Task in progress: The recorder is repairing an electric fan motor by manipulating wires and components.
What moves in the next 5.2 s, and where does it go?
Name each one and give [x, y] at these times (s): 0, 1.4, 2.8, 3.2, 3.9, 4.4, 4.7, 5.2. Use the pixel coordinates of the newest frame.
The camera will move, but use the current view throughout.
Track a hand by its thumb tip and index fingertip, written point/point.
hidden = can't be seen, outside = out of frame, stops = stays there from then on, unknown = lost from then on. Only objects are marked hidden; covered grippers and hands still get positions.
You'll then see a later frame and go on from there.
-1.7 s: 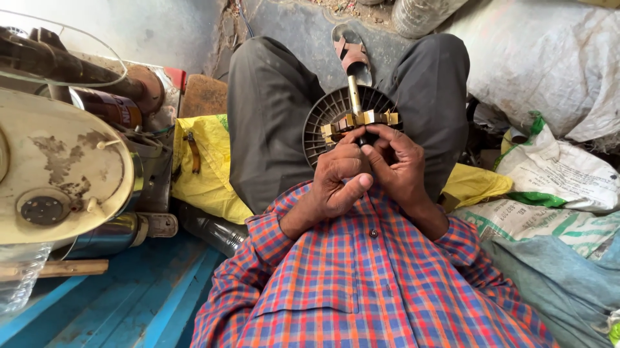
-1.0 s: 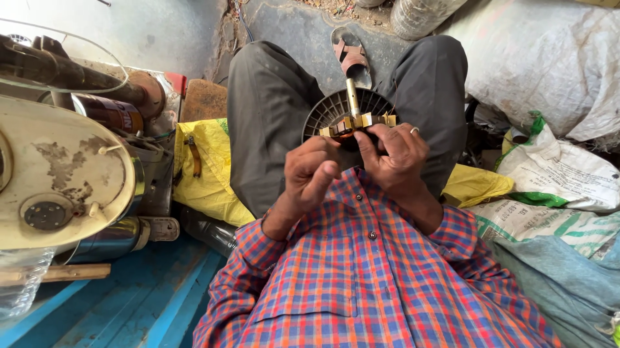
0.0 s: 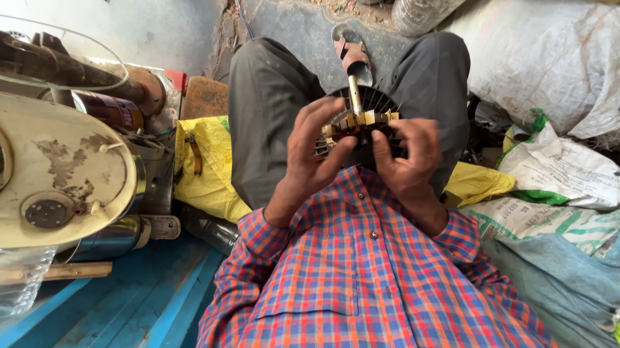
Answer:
thin copper wire: hidden [425, 66] [417, 108] hidden hidden hidden hidden hidden
left hand: [349, 137]/[343, 109] [371, 89]/[369, 83] [375, 132]/[380, 80] [380, 134]/[382, 122] [343, 147]/[342, 138] [340, 142]/[340, 132] [343, 129]/[342, 119] [372, 142]/[363, 135]
right hand: [375, 132]/[392, 121] [417, 99]/[418, 97] [434, 104]/[440, 111] [382, 73]/[394, 69] [375, 150]/[403, 101] [364, 138]/[368, 116] [366, 141]/[373, 124] [373, 144]/[378, 126]

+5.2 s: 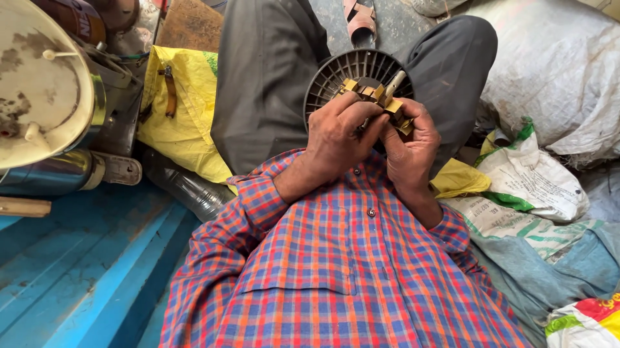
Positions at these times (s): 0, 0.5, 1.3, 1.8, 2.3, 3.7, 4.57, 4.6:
thin copper wire: hidden [431, 96] [417, 80] [409, 70] hidden [384, 108] [393, 114] [393, 114]
left hand: [385, 118]/[378, 107] [382, 114]/[374, 112] [381, 117]/[374, 112] [380, 117]/[375, 110] [378, 116]/[374, 108] [369, 133]/[367, 133] [378, 127]/[375, 120] [379, 126]/[375, 119]
right hand: [382, 120]/[391, 102] [381, 120]/[389, 104] [380, 122]/[389, 103] [394, 115]/[403, 98] [392, 115]/[397, 112] [388, 115]/[397, 101] [402, 114]/[409, 105] [403, 110]/[412, 101]

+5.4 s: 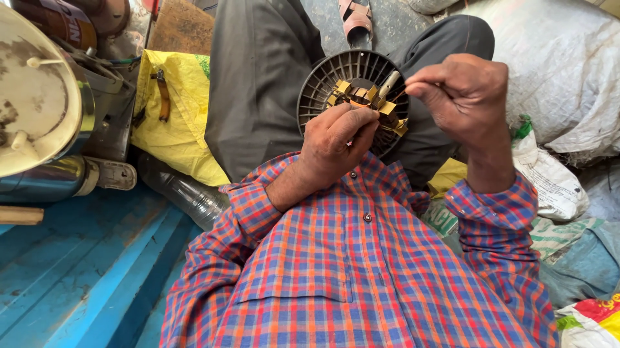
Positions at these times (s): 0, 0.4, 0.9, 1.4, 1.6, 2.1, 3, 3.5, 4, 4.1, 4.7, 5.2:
left hand: [376, 120]/[374, 115] [369, 124]/[372, 117] [361, 115]/[362, 105] [368, 117]/[375, 64] [368, 119]/[365, 67] [372, 130]/[372, 86] [373, 120]/[375, 107] [380, 67]/[376, 57] [376, 74]/[374, 69] [376, 92]/[365, 96] [391, 84]/[387, 72] [362, 101]/[357, 87]
right hand: [408, 83]/[412, 78] [397, 92]/[402, 85] [413, 75]/[416, 73] [423, 53]/[423, 51] [440, 31]/[426, 34] [393, 102]/[378, 87] [393, 95]/[383, 88] [423, 80]/[437, 76] [378, 168]/[383, 164] [384, 171]/[385, 167] [395, 125]/[406, 125] [413, 56]/[415, 44]

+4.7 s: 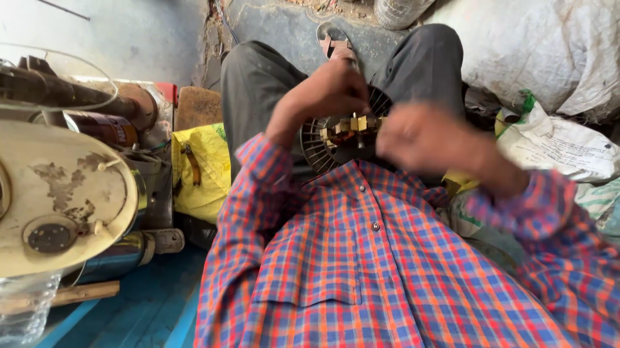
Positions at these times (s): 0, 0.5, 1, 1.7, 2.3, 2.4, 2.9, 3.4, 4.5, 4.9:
left hand: [370, 109]/[364, 101] [345, 132]/[336, 123] [357, 138]/[347, 97] [357, 143]/[351, 103] [363, 135]/[359, 129] [365, 137]/[362, 130] [365, 140]/[363, 131] [288, 87]/[276, 69] [292, 88]/[281, 71] [291, 89]/[281, 71]
right hand: [382, 142]/[391, 139] [383, 82]/[382, 71] [372, 138]/[376, 119] [372, 140]/[376, 112] [379, 129]/[379, 118] [379, 129]/[380, 119] [381, 132]/[386, 116] [416, 58]/[430, 36] [383, 77]/[396, 49] [398, 77]/[414, 51]

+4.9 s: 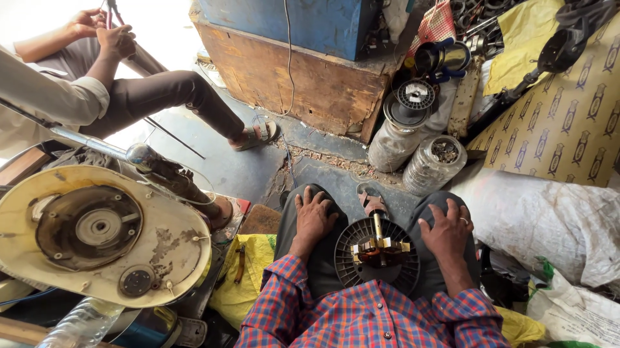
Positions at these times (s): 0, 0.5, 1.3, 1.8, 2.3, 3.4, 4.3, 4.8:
left hand: [336, 216]/[331, 203] [335, 216]/[330, 203] [335, 215]/[329, 202] [337, 213]/[331, 202] [379, 218]/[372, 222] [385, 219]/[375, 223] [382, 222]/[377, 222] [382, 220]/[372, 224]
right hand: [420, 223]/[432, 206] [419, 223]/[430, 207] [419, 223]/[430, 207] [418, 234]/[428, 220] [391, 231]/[392, 224] [396, 234]/[400, 230] [394, 238]/[397, 234] [393, 236]/[395, 232]

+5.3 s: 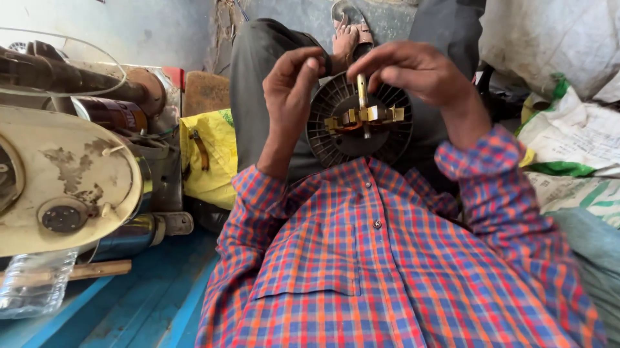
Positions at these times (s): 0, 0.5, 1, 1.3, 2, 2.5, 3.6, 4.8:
left hand: [311, 62]/[315, 52] [388, 81]/[375, 80] [372, 97]/[369, 89] [367, 146]/[373, 142] [373, 151]/[379, 143] [384, 82]/[376, 76] [376, 94]/[368, 93] [372, 89]/[364, 89]
right hand: [388, 71]/[366, 62] [398, 105]/[387, 103] [396, 148]/[399, 145] [388, 100]/[391, 95] [384, 103]/[384, 97] [406, 87]/[413, 84] [399, 67]/[399, 59] [396, 70]/[400, 63]

